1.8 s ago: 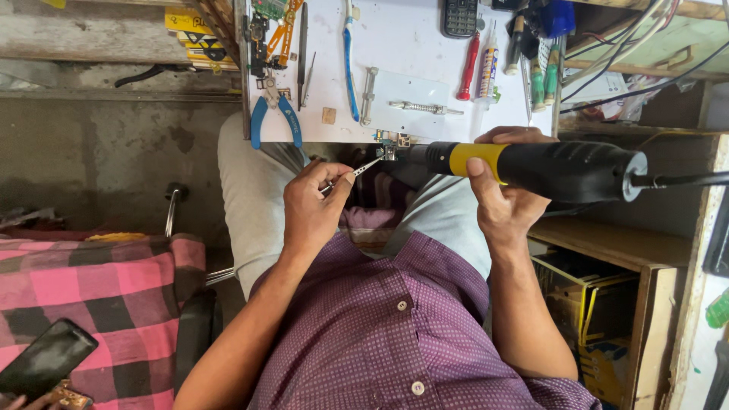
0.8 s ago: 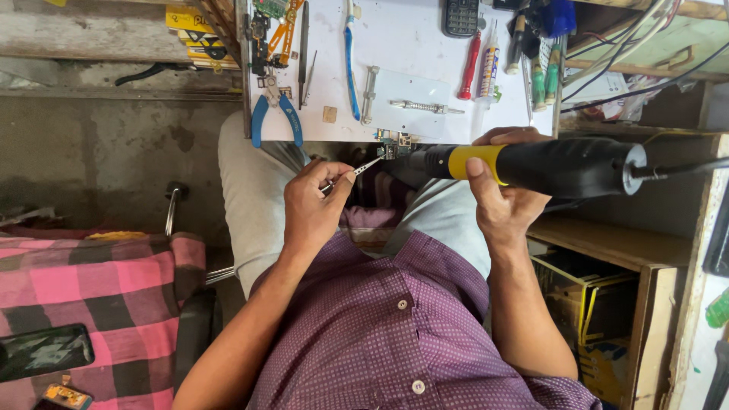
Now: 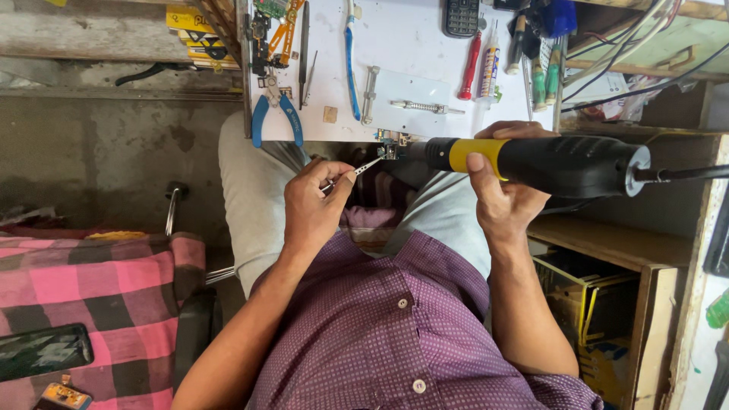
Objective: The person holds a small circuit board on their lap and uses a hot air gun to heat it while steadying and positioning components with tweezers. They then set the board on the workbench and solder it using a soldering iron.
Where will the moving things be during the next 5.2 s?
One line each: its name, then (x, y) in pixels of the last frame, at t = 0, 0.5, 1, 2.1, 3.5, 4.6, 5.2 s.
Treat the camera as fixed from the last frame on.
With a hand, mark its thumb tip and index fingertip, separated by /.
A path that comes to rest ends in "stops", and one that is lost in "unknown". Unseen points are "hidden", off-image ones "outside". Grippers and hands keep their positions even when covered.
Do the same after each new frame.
black and yellow hot air gun: (530, 162) (527, 163) (531, 165) (584, 183) (572, 179) (546, 170) (535, 165)
metal tweezers: (355, 172) (355, 172) (356, 173) (300, 133) (304, 172) (337, 163) (353, 159)
small metal shield cover: (388, 151) (388, 151) (389, 152) (332, 103) (325, 83) stops
left hand: (350, 174)/(350, 168) (351, 174)/(350, 169) (349, 176)/(348, 170) (295, 137)/(291, 132) (301, 178)/(292, 168) (353, 169)/(340, 158) (370, 164)/(360, 152)
right hand: (471, 154)/(503, 142) (468, 158)/(500, 143) (473, 161)/(508, 142) (554, 172)/(581, 159) (539, 169)/(564, 157) (495, 162)/(531, 153) (485, 157)/(517, 147)

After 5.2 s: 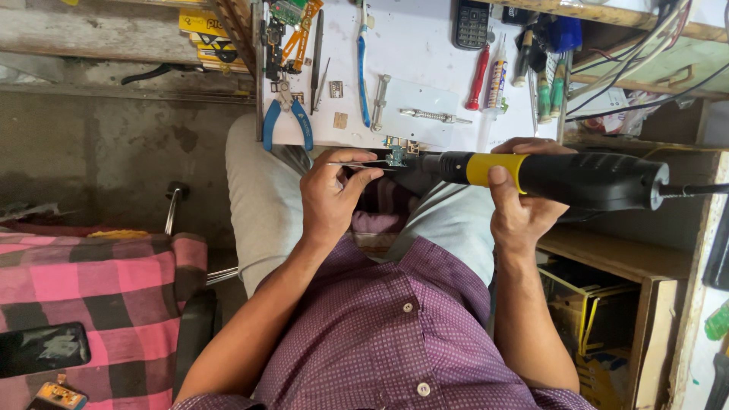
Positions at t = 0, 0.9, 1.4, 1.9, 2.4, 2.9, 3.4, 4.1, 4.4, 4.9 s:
black and yellow hot air gun: (541, 175) (543, 178) (546, 179) (547, 179) (545, 178) (544, 178) (541, 179) (557, 184) stops
right hand: (492, 166)/(523, 157) (495, 169)/(528, 158) (499, 170)/(534, 160) (497, 170)/(529, 159) (497, 170)/(529, 159) (495, 169)/(527, 158) (492, 171)/(524, 160) (512, 174)/(547, 161) (510, 173)/(543, 165) (508, 175)/(541, 165)

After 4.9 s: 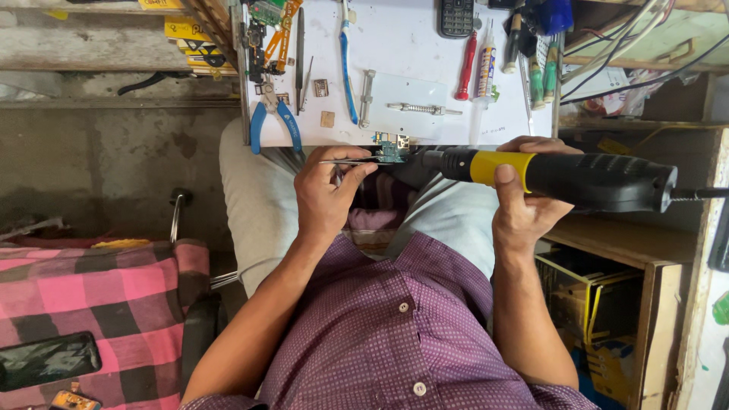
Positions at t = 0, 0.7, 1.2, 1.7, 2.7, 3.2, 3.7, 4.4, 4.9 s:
black and yellow hot air gun: (548, 175) (546, 174) (537, 170) (528, 165) (515, 138) (539, 153) (532, 154) (614, 202) (603, 231)
metal tweezers: (351, 161) (354, 157) (346, 155) (336, 162) (326, 170) (337, 150) (335, 145) (287, 135) (300, 67)
left hand: (372, 165)/(363, 154) (373, 162)/(365, 151) (367, 160)/(357, 149) (353, 166)/(344, 157) (337, 170)/(327, 163) (352, 150)/(340, 146) (350, 143)/(339, 141) (300, 134)/(289, 128) (305, 75)/(293, 76)
right hand: (499, 166)/(533, 154) (496, 165)/(530, 152) (488, 164)/(520, 151) (472, 160)/(508, 145) (456, 143)/(485, 122) (488, 151)/(516, 135) (479, 152)/(511, 135) (577, 205)/(622, 175) (551, 234)/(614, 209)

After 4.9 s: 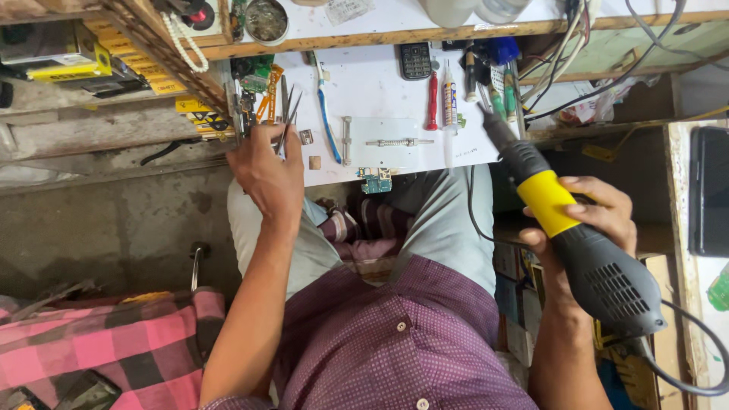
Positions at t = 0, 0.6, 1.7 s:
black and yellow hot air gun: (566, 228) (480, 259) (543, 230)
metal tweezers: (287, 122) (297, 106) (297, 106)
left hand: (293, 127)/(282, 130) (280, 102)/(269, 102) (470, 263)/(489, 239)
right hand: (521, 236)/(573, 207) (451, 279)/(472, 246) (501, 251)/(552, 206)

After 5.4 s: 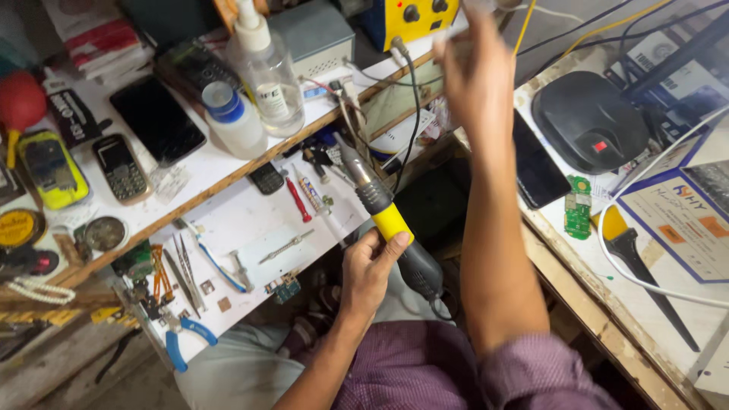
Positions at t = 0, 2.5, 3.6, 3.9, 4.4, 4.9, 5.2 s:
left hand: (403, 235)/(404, 237) (318, 356)/(321, 341) (247, 276)/(233, 259) (248, 256)/(238, 242) (239, 249)/(235, 246) (175, 267)/(169, 267) (190, 257)/(182, 263)
right hand: (429, 38)/(454, 13) (400, 71)/(403, 47) (321, 236)/(312, 226) (310, 233)/(303, 226) (304, 233)/(298, 226) (325, 227)/(317, 216) (342, 245)/(337, 233)

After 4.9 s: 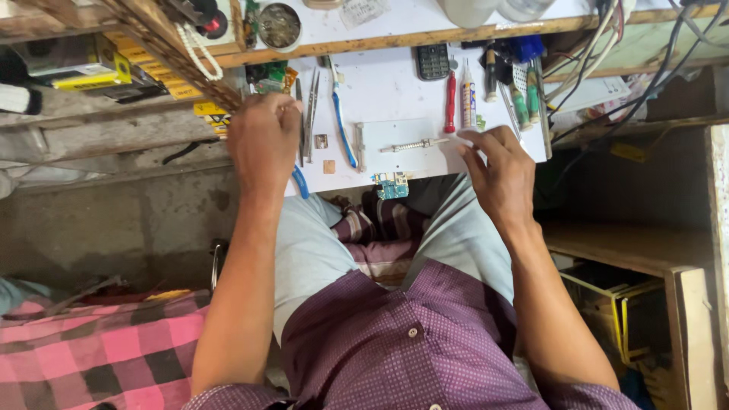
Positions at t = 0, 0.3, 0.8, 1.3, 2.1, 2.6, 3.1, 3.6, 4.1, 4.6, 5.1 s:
metal tweezers: (311, 112) (313, 96) (301, 102) (365, 234) (386, 237) (382, 237) (379, 234) (381, 208) (382, 201) (388, 197) (388, 206)
small green circuit board: (392, 184) (392, 184) (392, 184) (392, 184) (392, 184) (391, 183) (383, 170) (386, 158) (386, 153) (387, 150) (390, 149)
PCB holder plate with spring screw: (399, 146) (399, 146) (399, 146) (399, 146) (399, 146) (397, 145) (374, 112) (376, 94) stops
left hand: (302, 99)/(295, 96) (315, 98)/(304, 99) (299, 99)/(292, 105) (363, 240)/(375, 237) (391, 224)/(394, 232) (390, 219)/(395, 226) (386, 215)/(391, 223) (384, 204)/(387, 211) (384, 200)/(386, 208) stops
right hand: (460, 146)/(461, 130) (466, 174)/(470, 160) (455, 181)/(457, 166) (446, 175)/(444, 163) (442, 160)/(442, 147) (437, 143)/(437, 131) (410, 107)/(412, 98) (419, 89)/(417, 75) (454, 173)/(453, 162) (454, 219)/(452, 210) (451, 218)/(450, 209)

